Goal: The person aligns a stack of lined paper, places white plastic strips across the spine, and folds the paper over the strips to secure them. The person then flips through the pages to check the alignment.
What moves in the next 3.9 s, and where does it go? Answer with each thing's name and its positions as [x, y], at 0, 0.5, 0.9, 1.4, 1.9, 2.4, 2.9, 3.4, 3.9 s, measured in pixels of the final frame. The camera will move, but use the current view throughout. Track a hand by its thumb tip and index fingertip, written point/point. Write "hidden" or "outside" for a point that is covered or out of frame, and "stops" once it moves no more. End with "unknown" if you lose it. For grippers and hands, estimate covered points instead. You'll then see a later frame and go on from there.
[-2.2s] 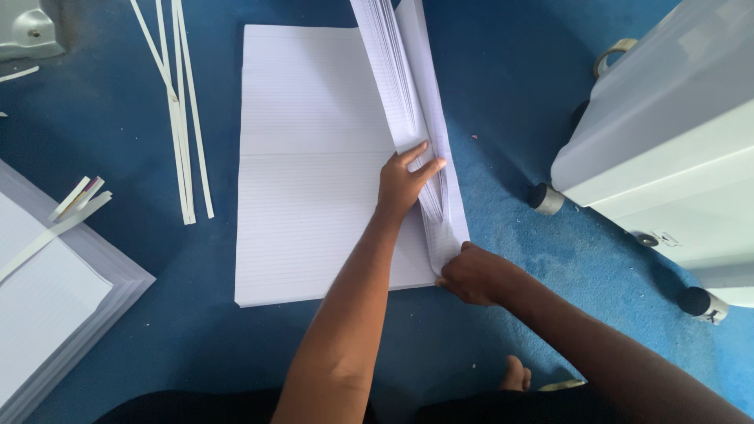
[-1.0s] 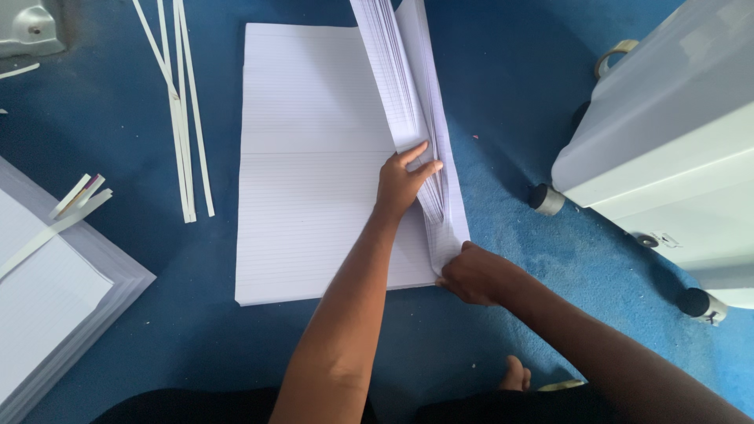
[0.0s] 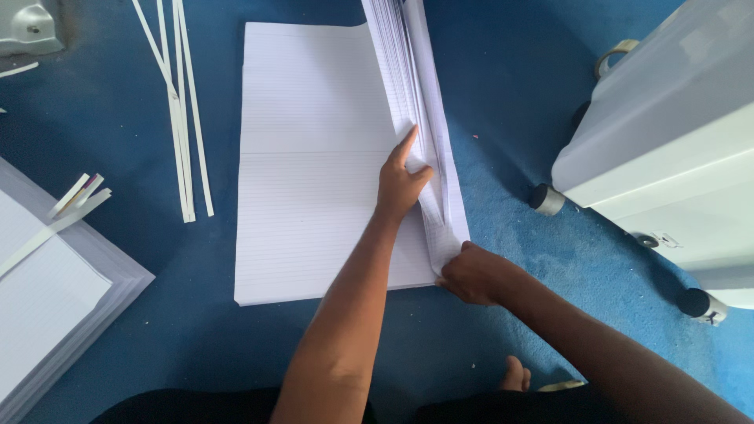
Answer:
left hand: [427, 168]/[419, 131] [443, 163]/[428, 147] [442, 164]/[428, 145] [433, 166]/[426, 139] [446, 162]/[430, 146] [444, 165]/[431, 144] [444, 165]/[431, 144] [431, 168]/[427, 133] [445, 165]/[433, 149]

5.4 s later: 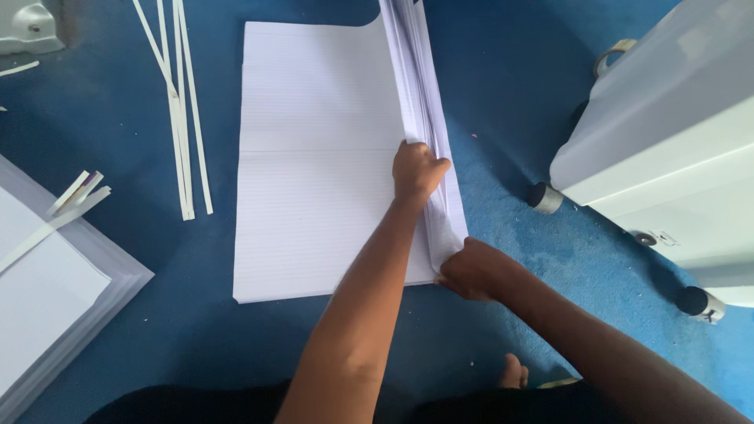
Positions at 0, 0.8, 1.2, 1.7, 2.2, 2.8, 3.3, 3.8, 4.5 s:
left hand: [442, 165]/[432, 169] [354, 140]/[345, 152] [293, 156]/[282, 168] [289, 152]/[277, 139] [430, 169]/[435, 167] [417, 156]/[421, 153] [419, 154]/[419, 154] [421, 156]/[418, 157] [418, 159]/[425, 161]
right hand: [435, 286]/[465, 288] [399, 250]/[408, 224] [342, 270]/[366, 215] [320, 284]/[339, 219] [318, 276]/[338, 219] [441, 243]/[458, 223] [460, 251]/[482, 241] [468, 244]/[471, 256] [456, 251]/[475, 266]

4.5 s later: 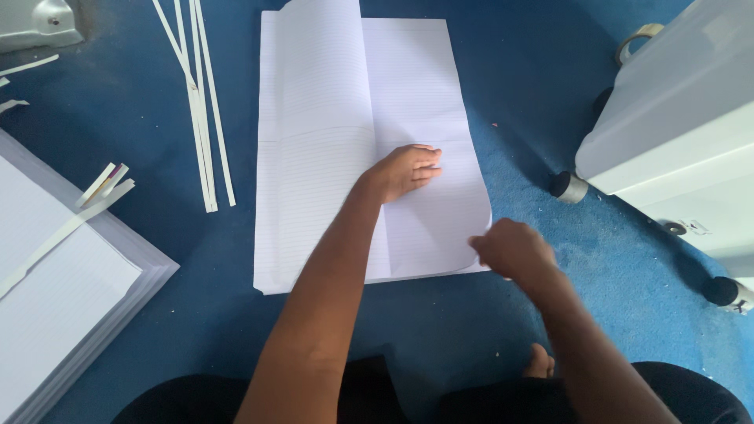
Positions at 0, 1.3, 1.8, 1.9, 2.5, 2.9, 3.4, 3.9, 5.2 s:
left hand: [434, 148]/[440, 150] [411, 126]/[422, 134] [402, 117]/[422, 143] [399, 116]/[420, 142] [430, 127]/[430, 143] [442, 140]/[426, 145] [439, 144]/[428, 140] [438, 154]/[447, 138] [436, 155]/[446, 139]
right hand: [473, 239]/[492, 254] [460, 277]/[480, 282] [461, 277]/[480, 282] [462, 278]/[482, 282] stops

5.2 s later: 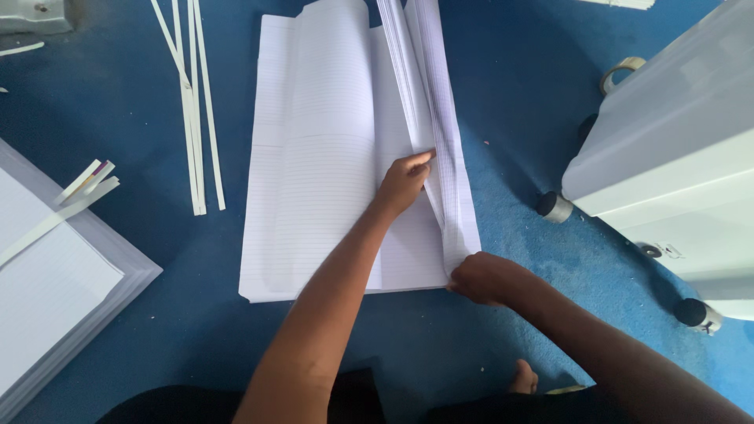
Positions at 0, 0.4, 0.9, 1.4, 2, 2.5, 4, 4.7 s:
left hand: [427, 168]/[436, 153] [442, 168]/[434, 153] [439, 168]/[429, 142] [441, 165]/[438, 154] [440, 171]/[434, 155] [432, 173]/[437, 156] [430, 172]/[437, 158] [445, 172]/[437, 159]

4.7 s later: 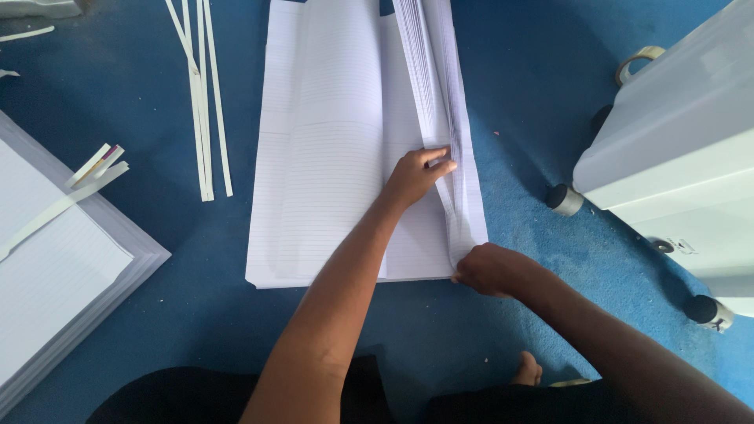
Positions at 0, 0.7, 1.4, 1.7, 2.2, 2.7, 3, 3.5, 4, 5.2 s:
left hand: [456, 166]/[447, 153] [446, 167]/[445, 128] [457, 168]/[450, 149] [454, 166]/[449, 145] [448, 165]/[452, 142] [458, 167]/[451, 145] [454, 165]/[448, 140] [454, 166]/[451, 151] [460, 172]/[451, 148] [448, 172]/[446, 126]

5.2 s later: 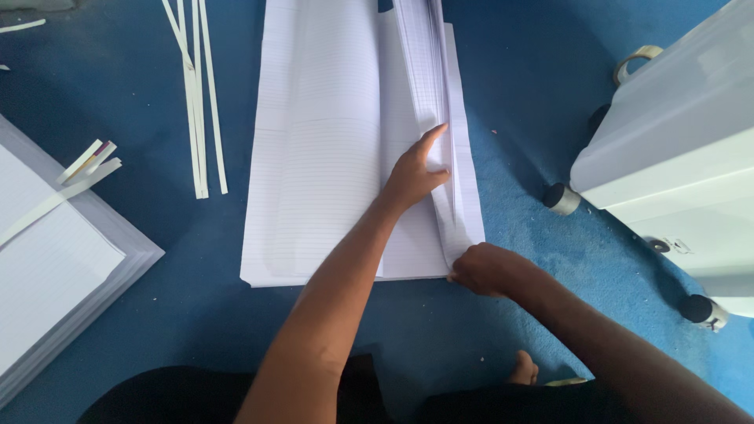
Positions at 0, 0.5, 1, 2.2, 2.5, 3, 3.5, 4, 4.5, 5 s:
stack of white lined paper: [365, 133] [367, 135] [368, 139] [362, 152] [363, 151] stops
left hand: [447, 171]/[445, 124] [442, 173]/[446, 144] [416, 148]/[417, 124] [295, 161]/[294, 129] [292, 170]/[288, 141] [357, 145]/[362, 146] [439, 163]/[441, 160] [429, 149]/[439, 152] [434, 156]/[439, 154] [437, 155]/[438, 153]
right hand: [450, 280]/[474, 286] [436, 283]/[478, 289] [428, 228]/[443, 216] [353, 237]/[376, 194] [346, 250]/[360, 197] [343, 267]/[357, 201] [340, 260]/[346, 215] [429, 250]/[443, 229] [474, 258]/[487, 254] [476, 258]/[493, 251]

